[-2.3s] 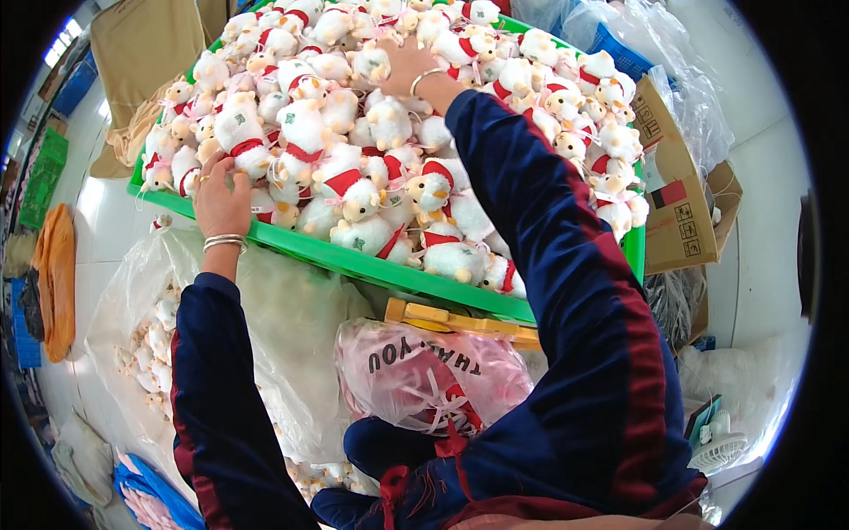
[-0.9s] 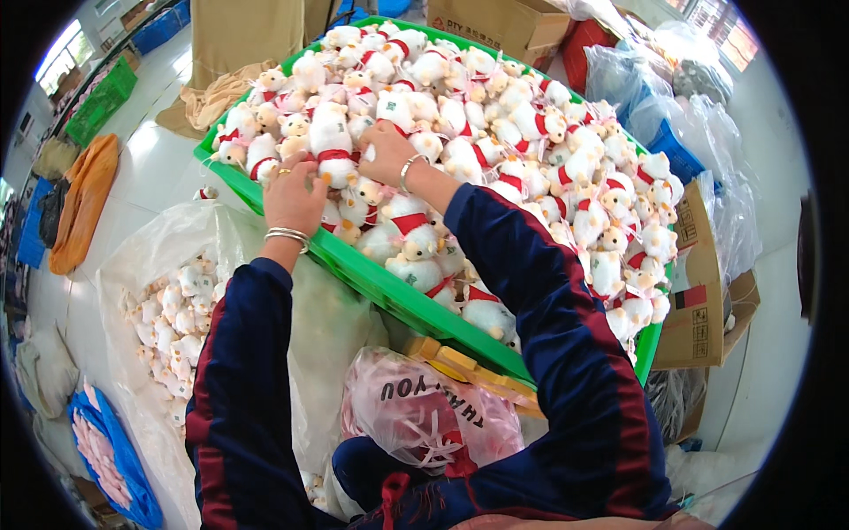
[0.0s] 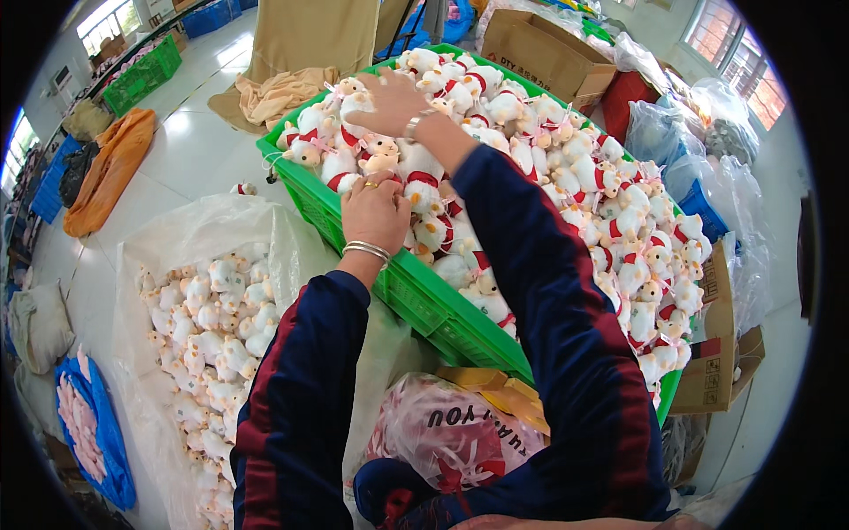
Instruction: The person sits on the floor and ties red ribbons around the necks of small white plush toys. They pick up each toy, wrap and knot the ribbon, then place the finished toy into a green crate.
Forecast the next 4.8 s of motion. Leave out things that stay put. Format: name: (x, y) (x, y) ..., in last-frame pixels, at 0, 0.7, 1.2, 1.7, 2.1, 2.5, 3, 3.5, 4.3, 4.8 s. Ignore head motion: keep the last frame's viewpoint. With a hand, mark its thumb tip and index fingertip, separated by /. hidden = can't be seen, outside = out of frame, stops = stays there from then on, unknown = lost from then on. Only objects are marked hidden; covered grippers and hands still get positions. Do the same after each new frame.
white plush toy with red ribbon: hidden (438, 154) (478, 39) (410, 67) (364, 89) hidden hidden hidden hidden hidden
white plush toy with red ribbon: hidden hidden hidden hidden hidden hidden (514, 214) (523, 70) hidden hidden
left hand: (401, 199)/(398, 195) (403, 195)/(400, 192) (418, 192)/(415, 188) (391, 200)/(388, 197) (396, 199)/(392, 195) (404, 194)/(402, 192) (403, 194)/(400, 192) (399, 196)/(397, 193) (394, 197)/(393, 197) (410, 199)/(396, 179)
right hand: (345, 120)/(361, 76) (419, 167)/(437, 136) (501, 15)/(472, 11) (413, 42)/(411, 47) (369, 96)/(360, 84) (389, 100)/(389, 68) (514, 230)/(518, 204) (522, 77)/(528, 62) (403, 249)/(403, 205) (424, 244)/(428, 239)

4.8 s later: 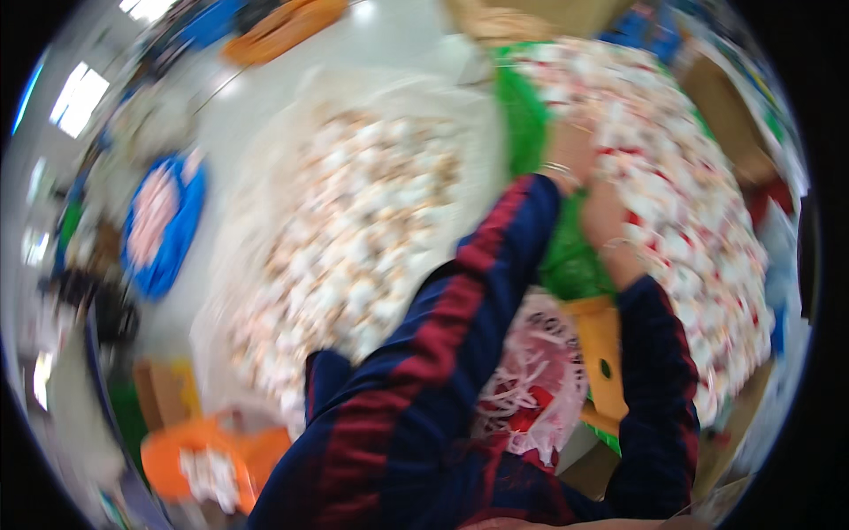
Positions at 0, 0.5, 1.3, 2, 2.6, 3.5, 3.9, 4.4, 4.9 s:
orange plastic stool: (219, 461) (219, 461) (219, 464) (227, 457) (235, 456) (233, 459) stops
bunch of red ribbons with white ties: hidden hidden hidden hidden (508, 395) (564, 373) (576, 379) (462, 519) (341, 484)
THANK YOU plastic bag of ribbons: (533, 378) (533, 378) (508, 365) (481, 408) (483, 414) (497, 410) (487, 402) stops
left hand: (595, 150)/(590, 131) (417, 363)/(415, 346) (272, 479)/(289, 470) (271, 474)/(282, 459) (295, 472)/(304, 461) (305, 455)/(307, 447) (297, 454)/(301, 446) (282, 448)/(287, 440) (237, 467)/(234, 461)
right hand: (586, 191)/(591, 190) (581, 162)/(587, 140) (518, 313)/(518, 301) (462, 396)/(465, 385) (513, 390)/(518, 387) (592, 352)/(590, 339) (637, 344)/(623, 331) outside/(533, 518) (374, 509)/(357, 501)

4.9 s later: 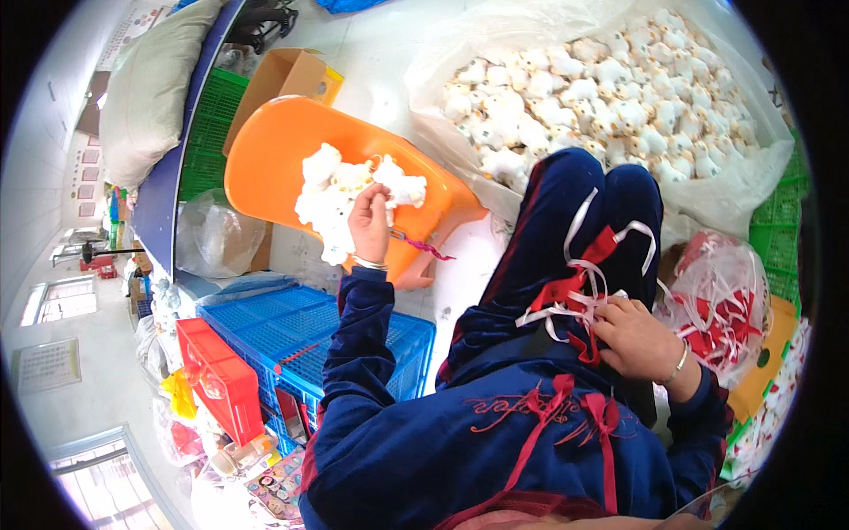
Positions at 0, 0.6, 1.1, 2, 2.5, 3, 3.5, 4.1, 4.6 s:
white plush toy: (321, 164) (321, 156) (409, 119) (614, 218) (604, 220) (610, 222) stops
bunch of red ribbons with white ties: (573, 294) (580, 295) (580, 295) (580, 295) (580, 295) (576, 295) (590, 293) (572, 296) (579, 292)
red ribbon with white ties: hidden hidden hidden hidden hidden (597, 300) (615, 293) (474, 174) (628, 257)
left hand: (378, 195)/(380, 184) (328, 161)/(305, 149) (406, 125)/(387, 77) (592, 216)/(604, 164) (593, 206)/(618, 177) (599, 194)/(613, 172) (598, 283)/(602, 278) (448, 143)/(476, 133) (631, 240)/(628, 247)
right hand: (602, 349)/(592, 328) (652, 290)/(651, 265) (635, 244)/(636, 230) (633, 261)/(642, 224) (603, 222)/(618, 218) (604, 304)/(618, 300) (620, 306)/(629, 297) (586, 340)/(584, 333) (636, 265)/(642, 241)

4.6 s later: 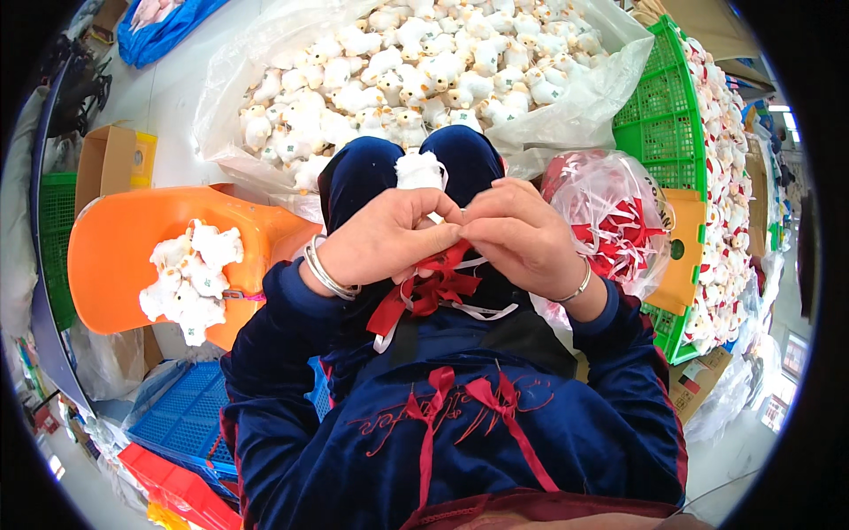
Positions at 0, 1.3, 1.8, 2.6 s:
white plush toy: (421, 172) (421, 172) (427, 204) (412, 215)
red ribbon with white ties: (458, 244) (446, 144) (427, 187) (439, 213)
left hand: (454, 225)/(456, 230) (415, 151)/(432, 145) (414, 224)/(438, 187) (418, 217)/(413, 199)
right hand: (474, 246)/(467, 223) (460, 157)/(448, 145) (451, 199)/(445, 190) (448, 216)/(450, 216)

